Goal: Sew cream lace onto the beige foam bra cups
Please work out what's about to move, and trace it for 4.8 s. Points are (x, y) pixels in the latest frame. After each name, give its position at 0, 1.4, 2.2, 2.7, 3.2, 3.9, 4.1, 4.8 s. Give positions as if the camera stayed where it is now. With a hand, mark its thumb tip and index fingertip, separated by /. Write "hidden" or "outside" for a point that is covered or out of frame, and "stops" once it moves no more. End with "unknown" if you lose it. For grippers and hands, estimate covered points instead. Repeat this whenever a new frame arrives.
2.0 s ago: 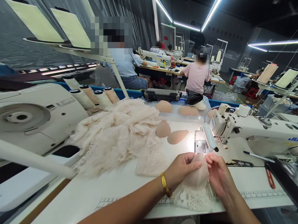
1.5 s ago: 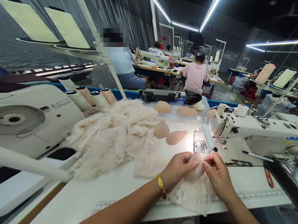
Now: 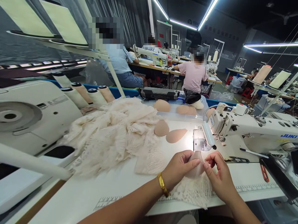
beige foam bra cup with cream lace: (196, 174) (196, 176) (202, 168) (203, 170) stops
left hand: (203, 161)/(197, 165) (198, 154)/(195, 159) (195, 170)/(203, 178) (198, 171)/(203, 179) (198, 172)/(204, 180) (199, 173)/(204, 181) stops
right hand: (207, 161)/(207, 165) (200, 166)/(201, 162) (209, 172)/(205, 175) (212, 175)/(212, 176) (210, 174)/(211, 181) (213, 176)/(214, 183) (210, 176)/(208, 179) (210, 178)/(209, 179)

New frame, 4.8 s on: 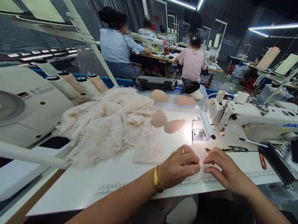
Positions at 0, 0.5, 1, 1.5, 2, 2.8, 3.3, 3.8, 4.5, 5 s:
beige foam bra cup with cream lace: (201, 161) (198, 160) (201, 162) (200, 159) (199, 159) (200, 160) (199, 162) (195, 160) (193, 159) (191, 160)
left hand: (197, 164)/(200, 171) (198, 167)/(200, 173) (197, 165)/(200, 172) (193, 164)/(200, 172) (196, 163)/(200, 170) (196, 166)/(200, 173) (195, 164)/(201, 175) (199, 158)/(197, 159) (198, 148)/(196, 152) (199, 152)/(195, 156)
right hand: (207, 167)/(206, 168) (203, 168)/(206, 171) (209, 166)/(207, 165) (214, 151)/(213, 158) (208, 163)/(201, 160) (210, 158)/(209, 163) (211, 161)/(210, 166) (201, 164)/(200, 159) (207, 151)/(205, 152) (201, 153)/(202, 157)

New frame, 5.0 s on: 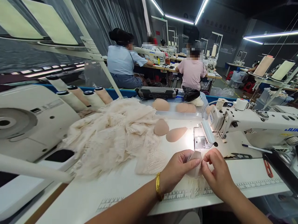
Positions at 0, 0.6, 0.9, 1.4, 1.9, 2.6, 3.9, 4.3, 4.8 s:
beige foam bra cup with cream lace: (195, 169) (194, 171) (194, 171) (195, 175) (195, 176) (194, 176) (192, 171) (193, 170) (195, 174)
left hand: (203, 161)/(198, 165) (200, 159)/(195, 163) (201, 159)/(195, 164) (204, 166)/(195, 168) (200, 168)/(193, 168) (200, 162)/(196, 164) (196, 152)/(190, 161) (201, 160)/(197, 161) (198, 166)/(199, 169)
right hand: (205, 162)/(206, 166) (211, 156)/(211, 162) (206, 168)/(204, 169) (202, 163)/(206, 167) (202, 164)/(206, 168) (206, 172)/(206, 178) (210, 166)/(206, 173) (200, 168)/(203, 168) (210, 173)/(208, 175)

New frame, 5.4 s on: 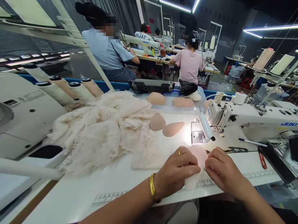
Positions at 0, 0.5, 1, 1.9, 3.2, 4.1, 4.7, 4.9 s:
left hand: (193, 165)/(201, 172) (196, 168)/(202, 173) (195, 167)/(202, 173) (194, 166)/(201, 174) (193, 165)/(201, 172) (194, 166)/(202, 172) (196, 169)/(201, 174) (197, 170)/(202, 174)
right hand: (207, 164)/(207, 172) (206, 168)/(204, 173) (210, 169)/(208, 171) (210, 164)/(210, 169) (205, 166)/(204, 168) (204, 163)/(205, 169) (207, 163)/(209, 166) (204, 165)/(205, 169)

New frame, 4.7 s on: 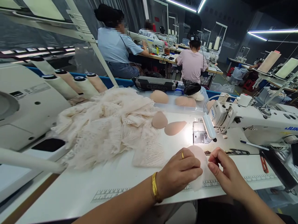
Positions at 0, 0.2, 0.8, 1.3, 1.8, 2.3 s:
left hand: (199, 169)/(204, 175) (200, 170)/(204, 175) (191, 162)/(201, 170) (193, 162)/(202, 168) stops
right hand: (209, 163)/(211, 167) (206, 165)/(207, 170) (215, 162)/(213, 160) (207, 169)/(204, 176) (213, 175)/(211, 174) (208, 171)/(204, 176)

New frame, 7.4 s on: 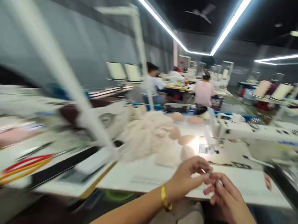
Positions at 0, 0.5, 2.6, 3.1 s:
small metal bobbin case: (210, 174) (211, 162) (171, 172) (183, 178)
left hand: (211, 181)/(209, 173) (214, 160)/(214, 159) (167, 177)/(170, 173) (178, 183)/(182, 179)
right hand: (217, 187)/(210, 179) (245, 177)/(240, 174) unknown

